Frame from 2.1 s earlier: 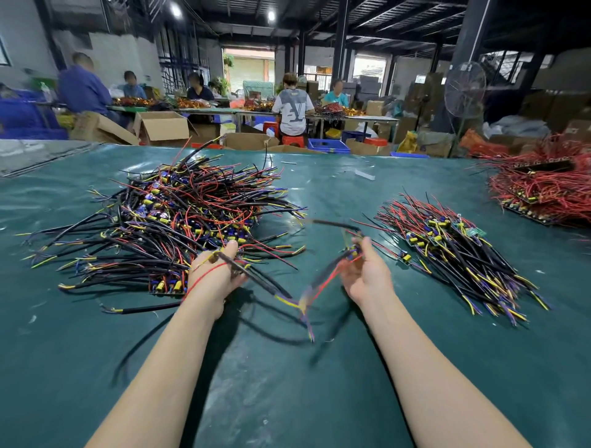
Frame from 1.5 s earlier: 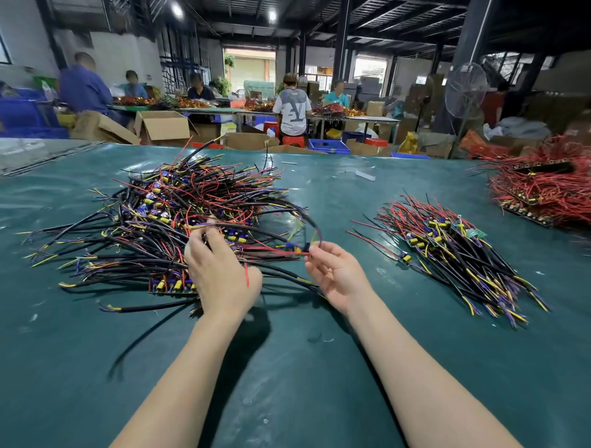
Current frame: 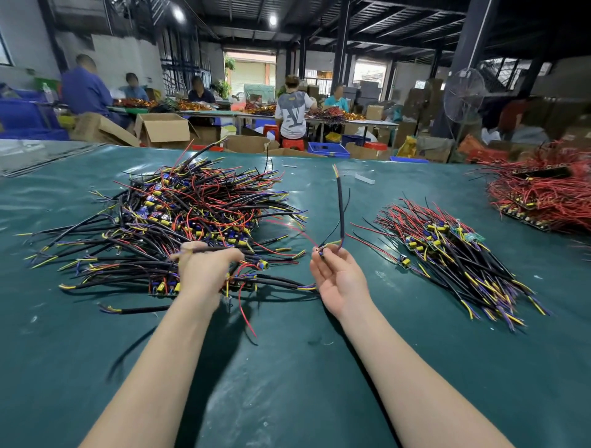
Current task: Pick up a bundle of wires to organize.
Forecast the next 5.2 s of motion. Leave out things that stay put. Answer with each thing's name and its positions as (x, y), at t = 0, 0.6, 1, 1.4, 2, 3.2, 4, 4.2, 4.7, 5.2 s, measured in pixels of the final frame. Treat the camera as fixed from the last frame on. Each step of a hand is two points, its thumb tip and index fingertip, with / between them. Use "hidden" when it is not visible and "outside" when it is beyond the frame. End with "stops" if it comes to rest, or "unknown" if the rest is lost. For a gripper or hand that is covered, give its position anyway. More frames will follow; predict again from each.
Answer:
small circuit board with black cable and red and black wires: (325, 249) (281, 260) (287, 269) (294, 273) (287, 283) (282, 275) (275, 272) (278, 273) (279, 284) (277, 279)
left hand: (240, 252)/(219, 244) (276, 245)/(285, 248) (287, 252)/(293, 262) (295, 258)/(301, 273) (291, 276)/(299, 277) (286, 263)/(293, 268) (279, 263)/(281, 265) (290, 259)/(291, 262) (289, 269)/(293, 272) (284, 269)/(295, 267)
right hand: (319, 249)/(328, 248) (291, 276)/(276, 255) (283, 254)/(282, 254) (288, 255)/(284, 257) (293, 258)/(298, 258) (290, 254)/(294, 254) (283, 257)/(282, 251) (286, 250)/(284, 249) (290, 258)/(290, 258) (296, 257)/(296, 255)

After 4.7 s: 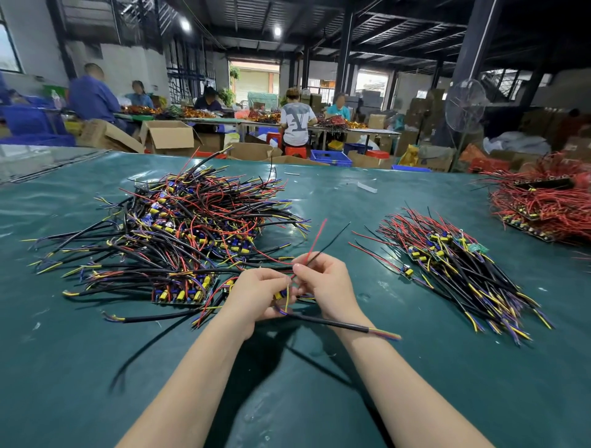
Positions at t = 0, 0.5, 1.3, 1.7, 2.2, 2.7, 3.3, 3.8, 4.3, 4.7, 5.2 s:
small circuit board with black cable and red and black wires: (281, 294) (279, 288) (289, 295) (298, 296) (297, 308) (306, 315) (296, 317) (293, 292) (289, 288) (292, 290) (292, 298)
left hand: (291, 279)/(295, 281) (286, 279)/(297, 276) (297, 279)/(305, 279) (303, 286)/(311, 281) (303, 296)/(311, 297) (316, 306)/(325, 302) (306, 309)/(316, 308) (298, 285)/(303, 283) (296, 279)/(299, 276) (296, 280)/(298, 280) (296, 292)/(298, 290)
right hand: (292, 268)/(292, 268) (298, 267)/(298, 264) (305, 269)/(305, 265) (319, 261)/(322, 262) (327, 256)/(330, 253) (341, 253)/(350, 248) (352, 254)/(357, 258) (301, 259)/(298, 270) (288, 275)/(287, 276) (294, 275)/(295, 268) (305, 265)/(307, 267)

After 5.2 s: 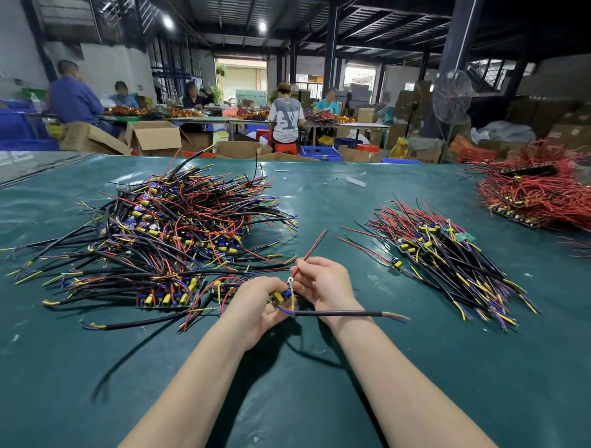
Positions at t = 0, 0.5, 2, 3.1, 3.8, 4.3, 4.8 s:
small circuit board with black cable and red and black wires: (282, 297) (287, 305) (276, 290) (304, 317) (274, 278) (271, 293) (289, 285)
left hand: (285, 290)/(286, 287) (292, 289)/(297, 292) (281, 270)/(274, 283) (317, 307)/(310, 315) (269, 269)/(264, 268) (238, 256)/(240, 259) (169, 249)/(170, 251)
right hand: (293, 262)/(295, 264) (296, 264)/(298, 260) (306, 256)/(309, 257) (340, 258)/(343, 264) (269, 270)/(270, 270) (265, 289)/(267, 288) (280, 284)/(279, 280)

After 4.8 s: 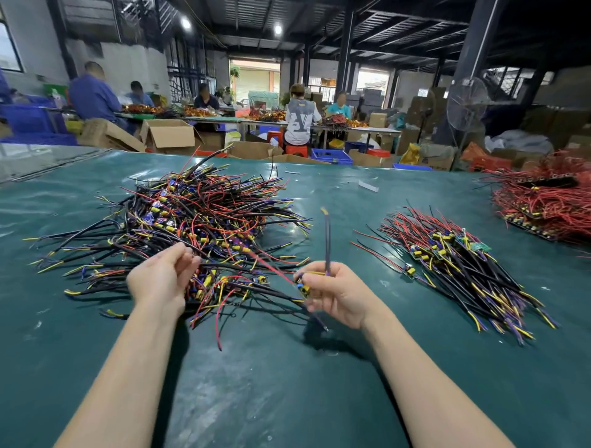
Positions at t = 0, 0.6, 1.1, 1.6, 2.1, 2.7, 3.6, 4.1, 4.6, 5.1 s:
small circuit board with black cable and red and black wires: (303, 286) (289, 270) (284, 266) (287, 264) (284, 264) (277, 270) (270, 275) (273, 270) (257, 270) (256, 270)
left hand: (186, 245)/(187, 247) (282, 268)/(282, 264) (275, 265)/(273, 266) (282, 262)/(288, 262) (279, 256)/(281, 259) (279, 261)/(281, 263) (286, 266)/(279, 266) (283, 267)/(280, 266) (271, 267)/(255, 261) (270, 268)/(258, 266)
right hand: (295, 285)/(294, 281) (294, 266)/(287, 260) (296, 269)/(300, 261) (292, 263)/(300, 261) (300, 255)/(303, 252) (294, 258)/(297, 259) (293, 264)/(304, 257) (322, 247)/(315, 246) (348, 253)/(353, 254) (346, 253)/(355, 255)

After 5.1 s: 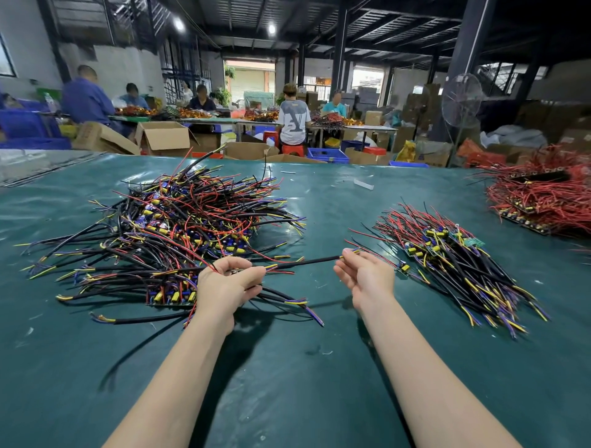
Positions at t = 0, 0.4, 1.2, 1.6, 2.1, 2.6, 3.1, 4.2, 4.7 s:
small circuit board with black cable and red and black wires: (249, 271) (235, 267) (244, 266) (247, 270) (239, 266) (238, 265) (204, 248) (295, 275) (296, 268)
left hand: (264, 269)/(251, 267) (245, 262)/(232, 258) (253, 258)/(240, 257) (260, 264)/(247, 264) (249, 258)/(236, 257) (249, 257)/(236, 257) (205, 238)/(203, 243) (282, 289)/(289, 285) (285, 272)/(294, 277)
right hand: (339, 252)/(349, 253) (334, 256)/(336, 255) (345, 241)/(345, 242) (344, 252)/(352, 253) (341, 251)/(347, 252) (345, 246)/(345, 250) (314, 276)/(323, 282) (301, 255)/(296, 268) (308, 256)/(304, 257)

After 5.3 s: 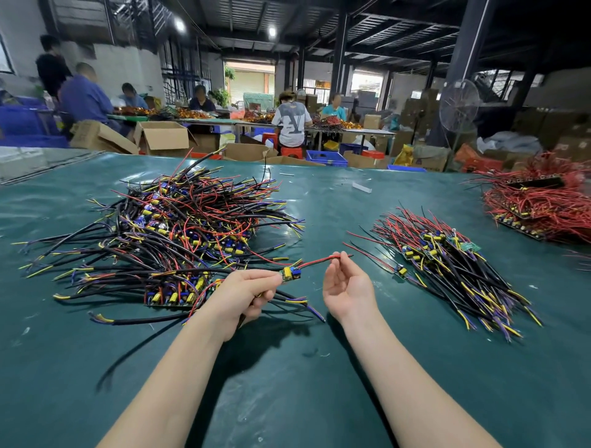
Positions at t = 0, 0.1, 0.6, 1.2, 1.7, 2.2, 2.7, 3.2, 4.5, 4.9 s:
small circuit board with black cable and red and black wires: (290, 273) (287, 279) (270, 273) (279, 276) (281, 279) (282, 279) (286, 283) (287, 287) (279, 285) (287, 291)
left hand: (280, 280)/(284, 281) (276, 285)/(279, 285) (264, 282)/(266, 281) (274, 280)/(276, 283) (274, 282)/(276, 285) (275, 284)/(276, 286) (277, 287)/(278, 290) (279, 292)/(280, 294) (271, 290)/(272, 291) (277, 297)/(279, 301)
right hand: (336, 252)/(335, 254) (336, 253)/(336, 257) (375, 257)/(379, 258) (287, 266)/(281, 267) (295, 267)/(294, 267) (306, 265)/(310, 267) (323, 259)/(330, 260) (354, 251)/(360, 252) (338, 255)/(340, 257) (359, 248)/(355, 251)

